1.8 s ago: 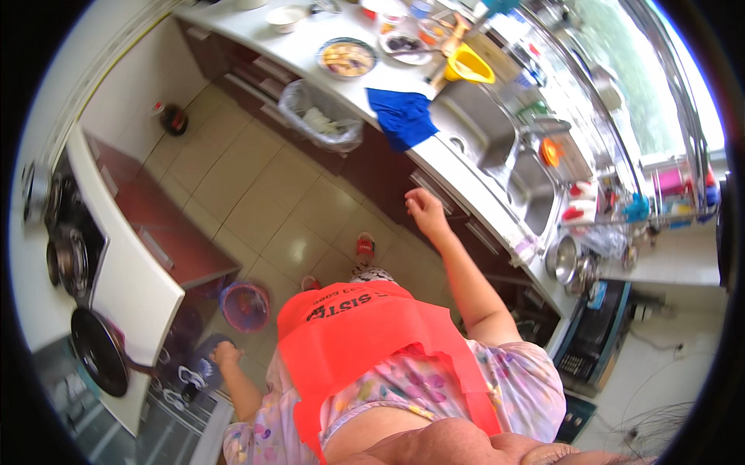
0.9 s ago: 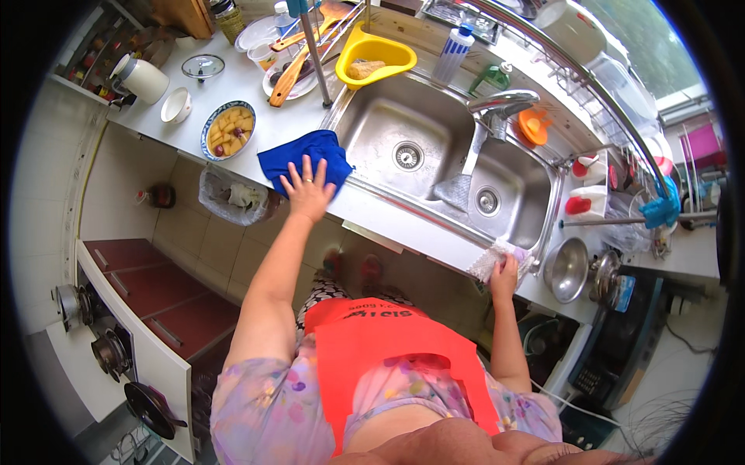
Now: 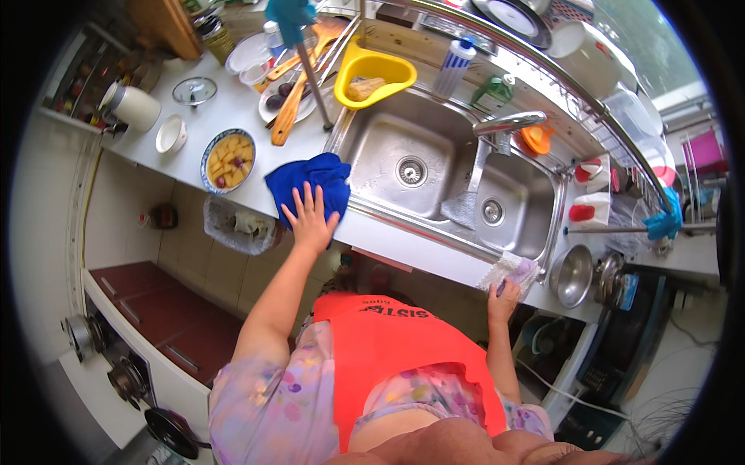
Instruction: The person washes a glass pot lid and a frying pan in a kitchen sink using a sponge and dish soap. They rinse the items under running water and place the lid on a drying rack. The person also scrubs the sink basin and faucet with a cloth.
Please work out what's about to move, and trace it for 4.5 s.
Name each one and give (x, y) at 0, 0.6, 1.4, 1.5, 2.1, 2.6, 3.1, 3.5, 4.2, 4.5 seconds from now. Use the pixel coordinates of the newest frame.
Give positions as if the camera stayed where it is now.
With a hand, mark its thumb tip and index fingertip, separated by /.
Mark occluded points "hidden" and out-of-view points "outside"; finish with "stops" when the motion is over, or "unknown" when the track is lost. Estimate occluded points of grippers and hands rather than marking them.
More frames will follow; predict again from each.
blue cloth: (310, 189) (332, 202) stops
white and purple dishcloth: (509, 273) (494, 266) (432, 199) (431, 201) (518, 187) (546, 80) (522, 83) (530, 73) (503, 65) (552, 99)
left hand: (336, 215)/(318, 187) (380, 216)/(372, 223) (435, 189)/(448, 177) (432, 195)/(445, 190) (427, 210)/(437, 183) (407, 199)/(399, 189) (515, 129)/(524, 105) (515, 130)/(527, 107) (514, 135)/(523, 111) (514, 136)/(524, 113)
right hand: (495, 285)/(507, 278) (509, 261)/(509, 259) (445, 211)/(439, 207) (450, 205)/(434, 198) (524, 185)/(523, 178) (539, 88)/(547, 79) (528, 81)/(528, 72) (526, 76)/(528, 69) (506, 71)/(503, 58) (557, 100)/(554, 90)

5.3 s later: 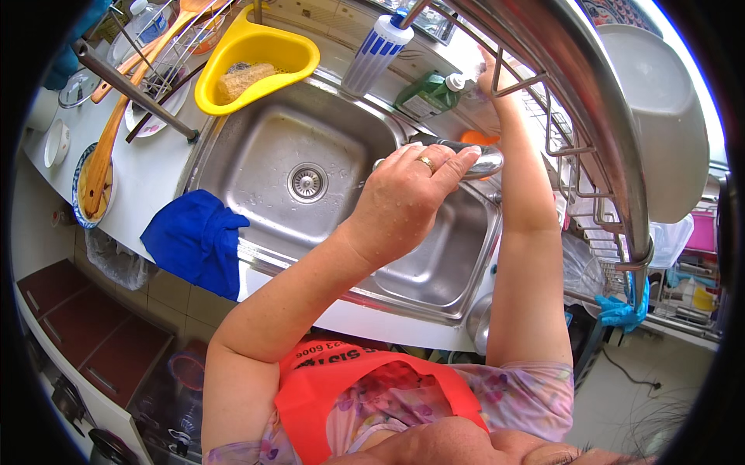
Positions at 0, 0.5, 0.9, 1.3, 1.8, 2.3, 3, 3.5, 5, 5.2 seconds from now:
white and purple dishcloth: (483, 70) (480, 55) (477, 53) (497, 105) (514, 109) (532, 169) (477, 107) (488, 82) (476, 60) (471, 58)
green dish soap bottle: (428, 96) (428, 96) (428, 96) (428, 96) (428, 96) (428, 96) (428, 96) (428, 96) (421, 98) (401, 87)
right hand: (481, 57)/(475, 41) (483, 60)/(480, 46) (476, 48)/(473, 37) (503, 110)/(499, 96) (510, 109)/(514, 101) (542, 139)/(541, 136) (495, 94)/(489, 81) (494, 79)/(490, 61) (486, 51)/(484, 44) (486, 50)/(487, 44)

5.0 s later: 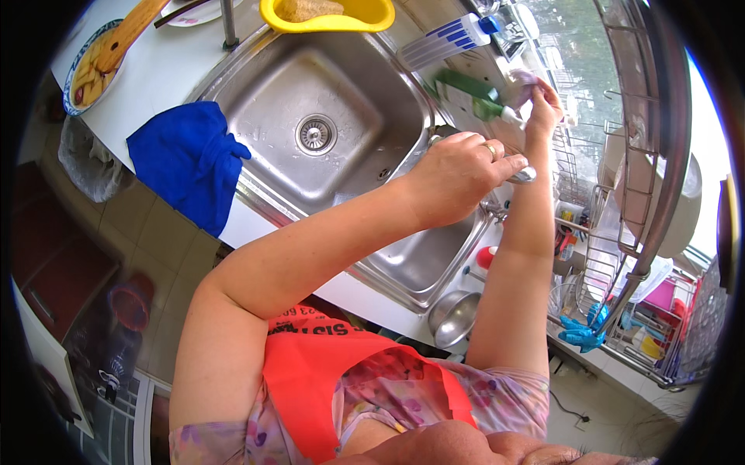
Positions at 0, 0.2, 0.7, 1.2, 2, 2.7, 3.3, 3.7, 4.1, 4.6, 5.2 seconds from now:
blue cloth: (190, 162) (190, 162) (190, 162) (190, 162) (190, 162) (190, 162) (184, 158) (196, 133) (189, 145) (189, 152) (182, 155)
white and purple dishcloth: (523, 87) (519, 83) (524, 69) (525, 83) (494, 111) (485, 191) (342, 182) (302, 163) (251, 49) (278, 94) (316, 157)
green dish soap bottle: (475, 99) (465, 83) (466, 74) (472, 72) (474, 89) stops
left hand: (491, 176)/(519, 162) (496, 179)/(519, 165) (496, 181)/(522, 165) (491, 181)/(519, 165) (493, 180)/(518, 164) (490, 186)/(522, 160) (233, 173)/(214, 138) (204, 111)/(192, 81) (200, 163)/(172, 127) (199, 182)/(171, 146) (315, 141)/(318, 131)
right hand: (535, 84)/(535, 77) (536, 83)/(538, 79) (547, 74)/(551, 70) (541, 86)/(539, 74) (506, 83)/(507, 79) (516, 167)/(511, 164) (360, 185)/(363, 175) (316, 153)/(319, 148) (253, 57)/(260, 27) (266, 57)/(265, 42) (324, 164)/(329, 141)

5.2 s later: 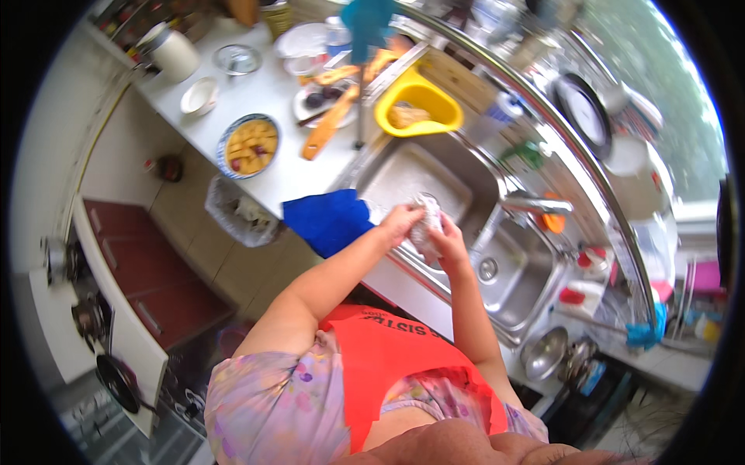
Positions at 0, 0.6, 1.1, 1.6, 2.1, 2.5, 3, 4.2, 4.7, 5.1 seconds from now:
white and purple dishcloth: (426, 223) (462, 205) (462, 200) (443, 211) (450, 202) (444, 195) (460, 197) (440, 197) (449, 217) (437, 219)
left hand: (424, 212)/(425, 205) (471, 202)/(465, 205) (475, 201)/(467, 201) (462, 192)/(457, 193) (448, 178)/(456, 192) (448, 174)/(454, 186) (451, 174)/(457, 187) (436, 181)/(443, 198) (442, 194)/(447, 208) (431, 197)/(447, 208)
right hand: (433, 226)/(433, 212) (485, 228)/(502, 207) (489, 233)/(505, 212) (457, 197)/(455, 194) (451, 190)/(454, 194) (450, 187)/(450, 196) (462, 182)/(460, 192) (439, 196)/(441, 193) (465, 198)/(470, 200) (487, 242)/(488, 239)

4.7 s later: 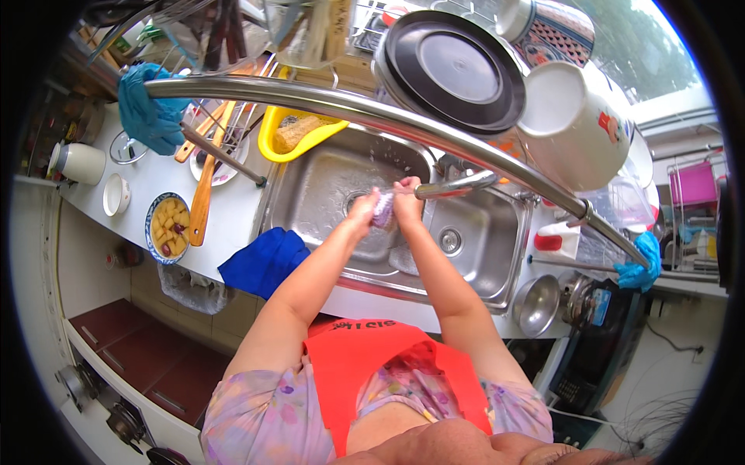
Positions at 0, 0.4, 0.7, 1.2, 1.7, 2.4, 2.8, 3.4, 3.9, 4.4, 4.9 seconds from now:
white and purple dishcloth: (383, 209) (372, 215) (372, 218) (428, 212) (427, 182) (405, 214) (371, 226) (354, 214) (355, 218) (348, 207) (350, 192)
left hand: (368, 188)/(379, 199) (357, 196)/(378, 200) (360, 198)/(380, 201) (428, 189)/(429, 187) (423, 163)/(428, 164) (390, 212)/(405, 207) (363, 207)/(380, 203) (343, 199)/(360, 195) (344, 195)/(364, 192) (340, 194)/(352, 183) (335, 195)/(336, 180)
right hand: (390, 185)/(396, 184) (427, 225)/(427, 221) (492, 152)/(493, 152) (479, 201)/(479, 200) (490, 190)/(488, 189) (411, 219)/(416, 216) (371, 206)/(375, 205) (353, 204)/(357, 198) (358, 195)/(362, 190) (387, 195)/(386, 192) (356, 206)/(361, 199)

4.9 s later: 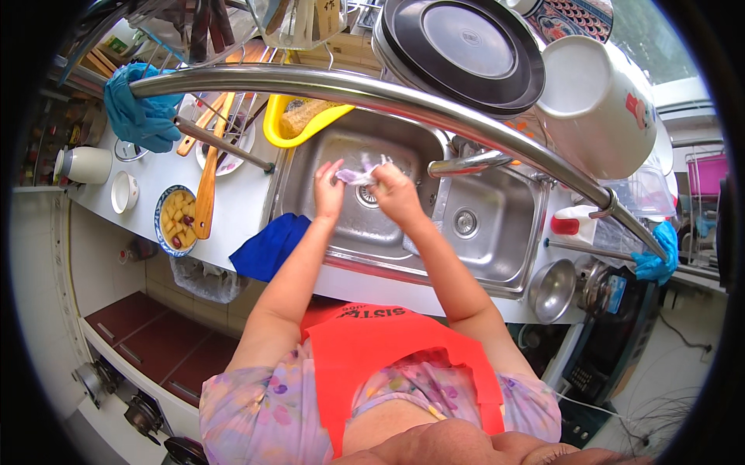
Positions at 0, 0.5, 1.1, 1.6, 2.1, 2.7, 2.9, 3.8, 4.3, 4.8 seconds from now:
white and purple dishcloth: (362, 174) (378, 194) (354, 206) (364, 199) (371, 188) (383, 196) (376, 208) (368, 207) (381, 199) (375, 204)
left hand: (347, 177)/(348, 162) (368, 177)/(388, 166) (364, 185)/(375, 174) (369, 184)/(382, 175) (358, 182)/(372, 175) (368, 182)/(384, 178) (369, 185)/(383, 182) (358, 192)/(374, 187) (366, 185)/(384, 179) (362, 179)/(377, 183)
right hand: (368, 189)/(374, 182) (378, 160)/(382, 158) (364, 182)/(365, 174) (375, 177)/(376, 169) (364, 188)/(365, 181) (376, 182)/(376, 177) (378, 176)/(380, 169) (526, 153)/(520, 151) (473, 185)/(473, 179) (372, 178)/(377, 175)

